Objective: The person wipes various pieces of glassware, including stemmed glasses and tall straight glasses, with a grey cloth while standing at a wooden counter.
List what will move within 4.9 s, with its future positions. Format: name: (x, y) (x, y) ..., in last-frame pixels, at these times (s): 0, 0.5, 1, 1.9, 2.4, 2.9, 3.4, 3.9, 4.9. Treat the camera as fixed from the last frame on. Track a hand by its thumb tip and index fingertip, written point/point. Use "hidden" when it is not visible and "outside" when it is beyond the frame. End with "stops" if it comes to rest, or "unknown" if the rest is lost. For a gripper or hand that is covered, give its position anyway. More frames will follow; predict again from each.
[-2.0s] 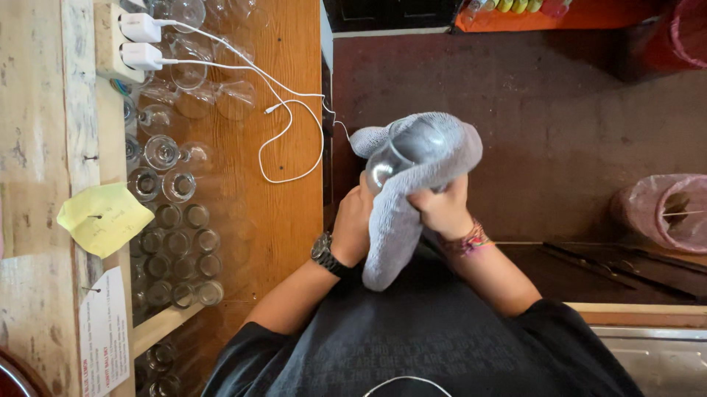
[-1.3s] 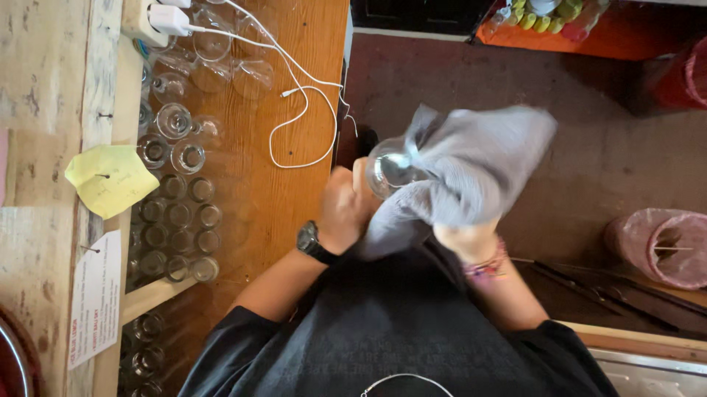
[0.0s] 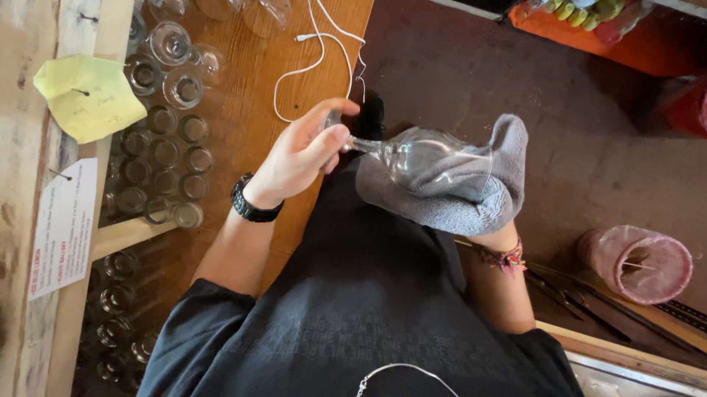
clear stemmed hurricane glass: (420, 161) (416, 152) (416, 149) (415, 139) (400, 115) (445, 169) (431, 118) (390, 100) (402, 103)
grey cloth: (470, 196) (459, 193) (456, 189) (455, 161) (476, 146) (509, 173) (448, 155) (451, 153) (432, 151)
left hand: (345, 131)/(355, 110) (345, 146)/(344, 112) (353, 158)/(346, 107) (363, 153)/(374, 130) (376, 160)/(384, 135) (411, 189)/(423, 214) (407, 162)/(408, 169) (367, 140)/(369, 93) (393, 147)/(406, 111)
right hand: (433, 191)/(444, 163) (434, 163)/(450, 129) (437, 156)/(450, 127) (450, 162)/(467, 133) (465, 155)/(483, 115) (432, 165)/(425, 128) (418, 144)/(423, 121) (450, 130)/(457, 118) (398, 154)/(404, 131)

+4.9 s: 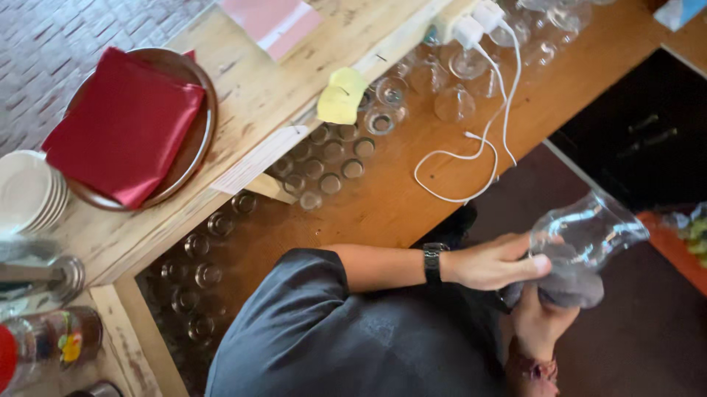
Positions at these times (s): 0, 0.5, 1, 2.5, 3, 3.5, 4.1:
clear stemmed hurricane glass: (572, 239) (562, 249) (546, 260) (598, 323) (603, 315) (590, 304) (590, 297)
grey cloth: (561, 289) (573, 306) (550, 309) (563, 358) (561, 351) (560, 350) (567, 351)
left hand: (545, 263)/(565, 246) (539, 297)/(552, 242) (520, 296)/(552, 238) (536, 258)/(563, 255) (533, 326)/(590, 266) (556, 299)/(590, 262) (549, 321)/(593, 254)
right hand: (528, 270)/(548, 258) (518, 279)/(542, 266) (515, 291)/(546, 269) (543, 285)/(541, 268) (534, 280)/(515, 272) (549, 285)/(517, 293) (558, 296)/(526, 285)

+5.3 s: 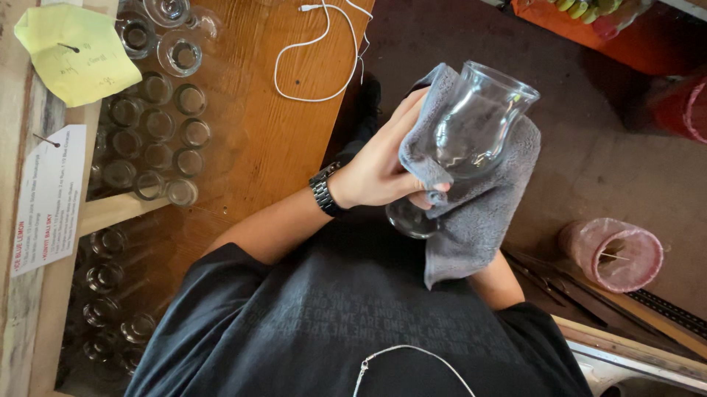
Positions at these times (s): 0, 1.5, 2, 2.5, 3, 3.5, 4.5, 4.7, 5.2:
clear stemmed hurricane glass: (471, 135) (449, 138) (428, 119) (445, 124) (454, 115) (460, 113) (428, 120) (423, 121) (438, 122)
grey cloth: (477, 201) (472, 194) (451, 187) (463, 189) (466, 185) (472, 184) (454, 192) (450, 194) (457, 190)
left hand: (447, 187)/(443, 93) (429, 186)/(442, 111) (431, 159)/(416, 93) (395, 113)/(401, 79) (435, 163)/(414, 73) (399, 170)/(436, 102) (442, 167)/(418, 77) (428, 159)/(411, 84) (389, 119)/(412, 79)
right hand: (447, 153)/(429, 142) (418, 149)/(427, 118) (418, 129)/(422, 107) (409, 163)/(418, 133) (417, 165)/(419, 136) (428, 141)/(434, 113) (413, 135)/(417, 107) (407, 126)/(411, 110) (416, 163)/(421, 132)

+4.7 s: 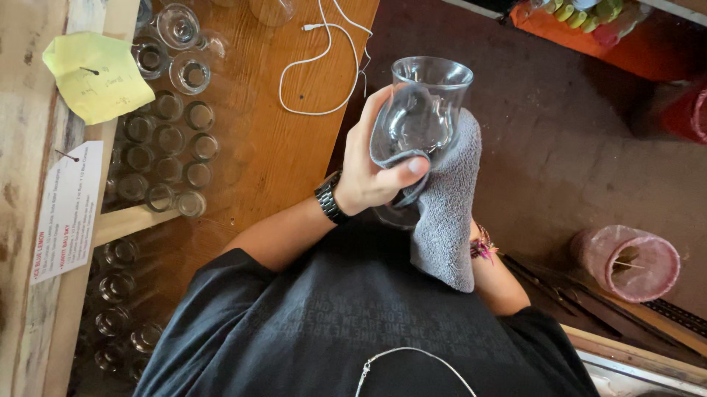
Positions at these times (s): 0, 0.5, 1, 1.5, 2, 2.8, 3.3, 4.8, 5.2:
clear stemmed hurricane glass: (418, 126) (433, 126) (432, 119) (420, 110) (438, 92) (414, 81) (363, 55) (364, 124) (383, 111)
grey cloth: (446, 196) (454, 192) (448, 187) (433, 170) (433, 169) (457, 137) (442, 116) (443, 136) (441, 156)
left hand: (422, 162)/(404, 90) (383, 125)/(404, 85) (389, 126)/(402, 82) (413, 152)/(395, 82) (426, 152)/(429, 116) (415, 141)/(414, 97) (382, 114)/(391, 73) (433, 156)/(418, 119) (446, 187)/(437, 134)
right hand: (403, 131)/(406, 116) (413, 167)/(418, 137) (443, 145)/(432, 121) (429, 149)/(430, 128) (436, 145)/(442, 127) (442, 138)/(455, 125) (442, 166)/(457, 124) (503, 144)/(469, 106) (516, 126)/(460, 118)

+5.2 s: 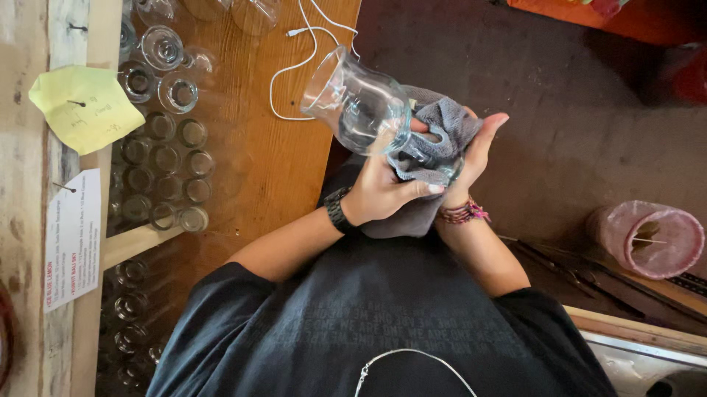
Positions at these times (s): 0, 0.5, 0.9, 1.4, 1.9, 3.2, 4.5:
clear stemmed hurricane glass: (369, 112) (353, 74) (368, 89) (375, 83) (349, 90) (321, 92) (413, 158)
grey cloth: (431, 152) (411, 154) (405, 176) (417, 161) (414, 159) (502, 150) (467, 172)
left hand: (436, 184)/(423, 131) (410, 135)/(402, 113) (401, 138)/(384, 92) (428, 155)/(417, 105) (366, 114)/(397, 106) (343, 123)/(329, 106) (394, 157)/(398, 143)
right hand: (506, 116)/(449, 113) (453, 134)/(439, 106) (442, 124)/(400, 122) (459, 125)/(419, 110) (441, 138)/(422, 105) (541, 156)/(518, 106) (418, 170)/(413, 132)

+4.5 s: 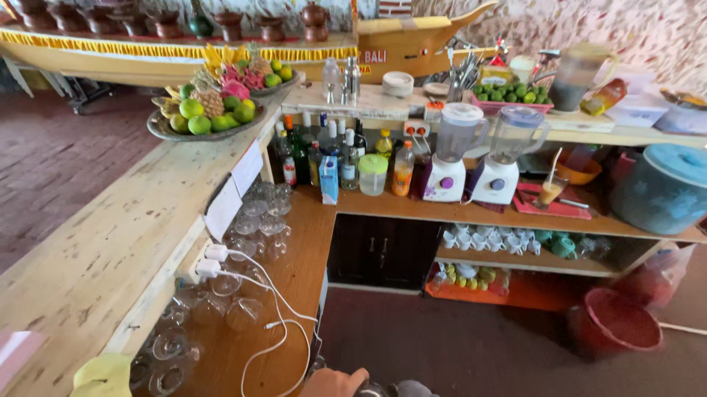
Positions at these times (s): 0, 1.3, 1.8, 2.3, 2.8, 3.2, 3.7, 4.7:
clear stemmed hurricane glass: (373, 390) (336, 354) (328, 368) (322, 363) (336, 382) (325, 386) outside outside
grey cloth: (411, 389) (388, 353) (379, 348) (349, 352) (353, 377) (343, 391) outside outside
left hand: (357, 393)/(359, 379) (321, 351)/(325, 329) (315, 372)/(319, 345) (310, 375)/(316, 346) (309, 389)/(327, 352) (309, 391)/(323, 366) outside/(331, 376) outside/(319, 396)
right hand: (370, 395)/(363, 364) (374, 373)/(373, 343) (368, 370)/(383, 343) (354, 374)/(353, 361) outside outside/(340, 396) outside outside

